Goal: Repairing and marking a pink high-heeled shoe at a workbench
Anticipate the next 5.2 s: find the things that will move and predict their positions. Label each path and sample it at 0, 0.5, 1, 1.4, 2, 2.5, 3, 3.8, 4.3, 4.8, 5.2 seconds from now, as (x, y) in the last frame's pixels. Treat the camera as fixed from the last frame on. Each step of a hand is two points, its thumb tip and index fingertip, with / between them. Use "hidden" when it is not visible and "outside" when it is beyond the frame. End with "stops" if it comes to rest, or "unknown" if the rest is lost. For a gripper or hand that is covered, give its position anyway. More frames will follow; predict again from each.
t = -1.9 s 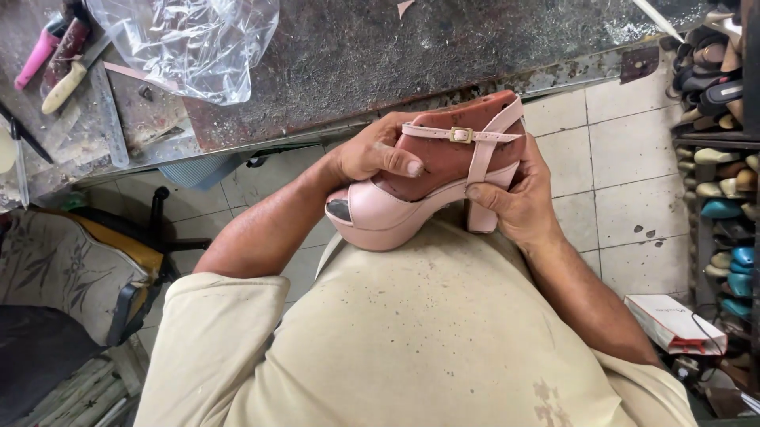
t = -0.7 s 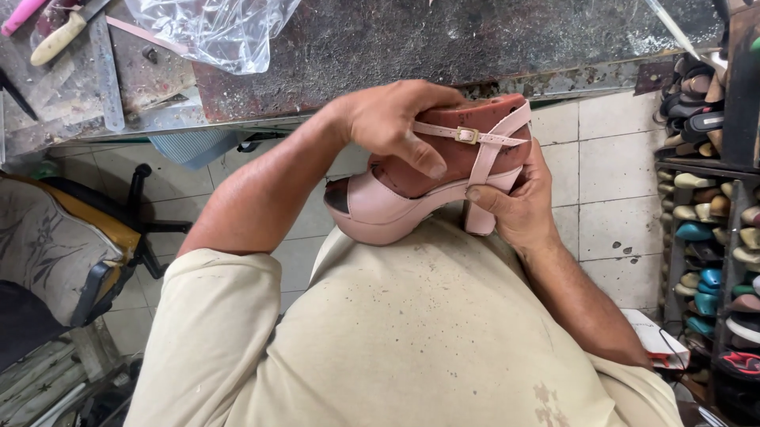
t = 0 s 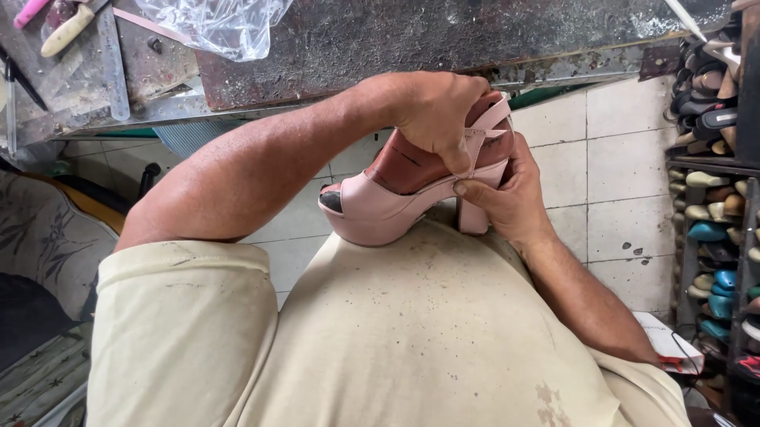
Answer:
pink high-heeled shoe on a last: (423, 178) (420, 185) (425, 179) (425, 200) (356, 249) (333, 275) (355, 284) (375, 289) (379, 286) (375, 277) (369, 273)
white marking pen: (682, 14) (682, 14) (665, 59) (651, 98) (451, 243) (406, 265) (431, 277) (455, 281) (458, 274) (438, 297) (429, 296)
left hand: (460, 174)/(469, 117) (463, 176)/(476, 119) (466, 173)/(477, 113) (460, 187)/(460, 130) (379, 235)/(378, 182) (356, 263)/(347, 211) (378, 270)/(367, 216) (398, 275)/(378, 220) (402, 269)/(384, 216) (399, 268)/(390, 214) (390, 264)/(389, 212)
right hand: (458, 184)/(481, 142) (480, 194)/(507, 139) (661, 26)/(655, 9) (628, 116)/(606, 105) (407, 230)/(412, 239) (371, 252)/(377, 262) (396, 266)/(399, 275) (414, 273)/(421, 281) (420, 269)/(426, 276) (403, 277)/(407, 289) (397, 275)/(402, 291)

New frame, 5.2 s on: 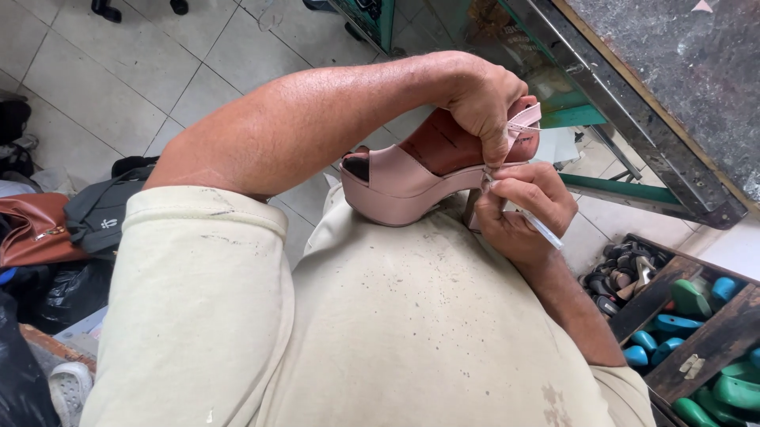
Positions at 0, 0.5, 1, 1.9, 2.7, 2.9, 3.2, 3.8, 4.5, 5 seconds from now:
white marking pen: (525, 213) (520, 212) (519, 211) (532, 203) (544, 205) (542, 208) (543, 209) (527, 217) (510, 215) (511, 214)
left hand: (490, 167)/(513, 131) (486, 165)/(506, 130) (484, 167)/(505, 131) (480, 166)/(498, 133) (483, 173)/(496, 126) (483, 174)/(497, 125) (482, 173)/(498, 127) stops
right hand: (495, 179)/(493, 193) (491, 178)/(490, 191) (492, 177)/(488, 188) (496, 179)/(498, 188) (505, 177)/(512, 185) (505, 180)/(512, 188) (506, 180)/(512, 188) (498, 187)/(500, 198) (485, 182)/(481, 191) (485, 183)/(480, 192)

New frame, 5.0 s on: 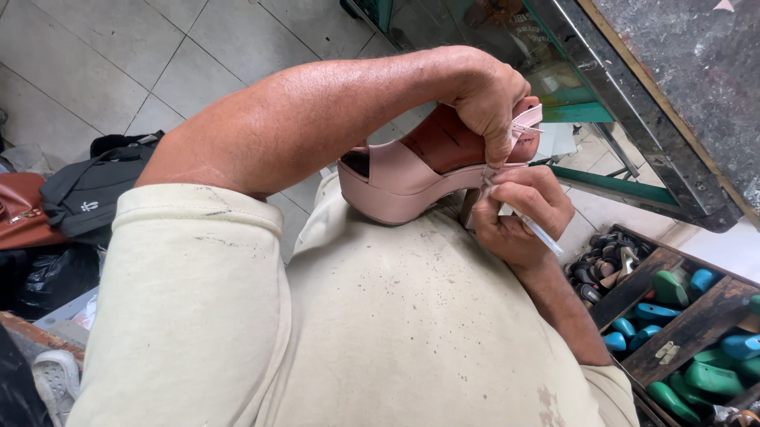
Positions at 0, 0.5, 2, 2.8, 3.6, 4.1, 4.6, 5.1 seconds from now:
white marking pen: (524, 218) (558, 217) (532, 227) (535, 225) (525, 227) (526, 228) (525, 228) (531, 224)
right hand: (498, 184)/(493, 194) (522, 178)/(528, 191) (505, 189)/(510, 202) (509, 186)/(514, 198) (503, 188)/(506, 201) (502, 189)/(505, 203) (503, 191)/(507, 205) (506, 185)/(513, 202)

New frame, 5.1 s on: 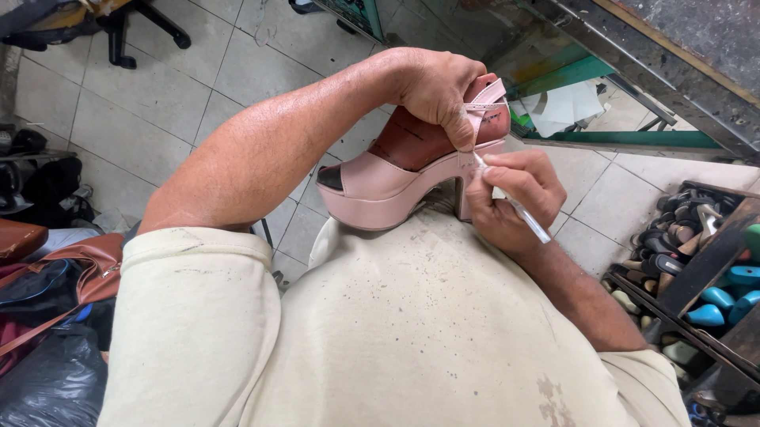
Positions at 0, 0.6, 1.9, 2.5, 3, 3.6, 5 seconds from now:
pink high-heeled shoe on a last: (417, 159) (398, 166) (247, 221) (272, 218) (293, 217) (301, 218) (295, 214)
white marking pen: (512, 199) (558, 166) (298, 170) (314, 171) (333, 173) (340, 174) (370, 123)
left hand: (464, 155)/(471, 108) (432, 143)/(430, 113) (239, 183)/(234, 167) (259, 181)/(247, 162) (278, 180)/(262, 161) (284, 182)/(269, 161) (271, 183)/(280, 151)
right hand: (480, 165)/(487, 179) (520, 147)/(532, 148) (271, 177)/(275, 181) (287, 174)/(287, 181) (310, 175)/(305, 186) (311, 173)/(310, 183) (352, 139)/(350, 124)

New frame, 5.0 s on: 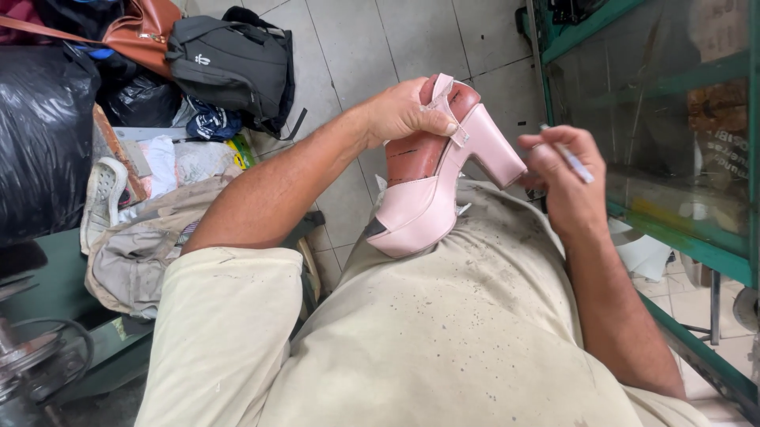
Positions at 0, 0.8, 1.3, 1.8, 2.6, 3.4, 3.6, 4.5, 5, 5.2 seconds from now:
pink high-heeled shoe on a last: (437, 168) outside outside outside outside outside outside outside outside outside
white marking pen: (566, 154) outside outside outside outside outside outside outside outside outside
left hand: (454, 129)/(473, 106) outside outside outside outside outside outside outside outside outside
right hand: (537, 152)/(545, 138) outside outside outside outside outside outside outside outside outside

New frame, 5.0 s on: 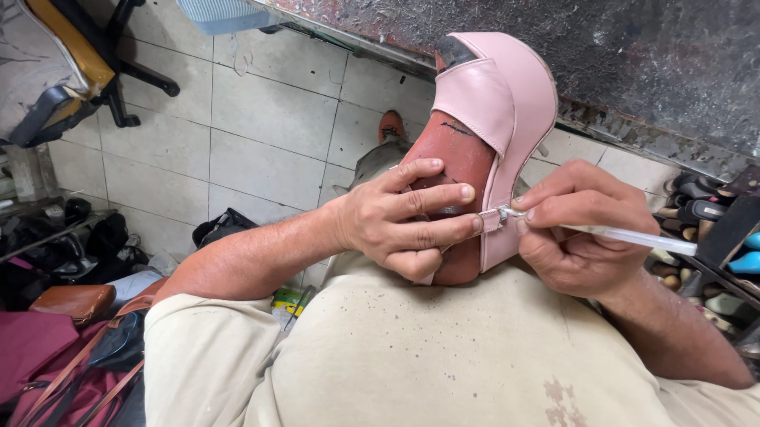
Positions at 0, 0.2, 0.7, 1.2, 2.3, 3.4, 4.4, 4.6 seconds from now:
white marking pen: (600, 231) (593, 233) (587, 284) (591, 281) (590, 281) (594, 254) (590, 248) (590, 248)
right hand: (519, 216)/(529, 221) (523, 215)/(531, 224) (518, 267)/(526, 262) (519, 259)/(527, 260) (519, 263)/(526, 260) (521, 236)/(527, 240) stops

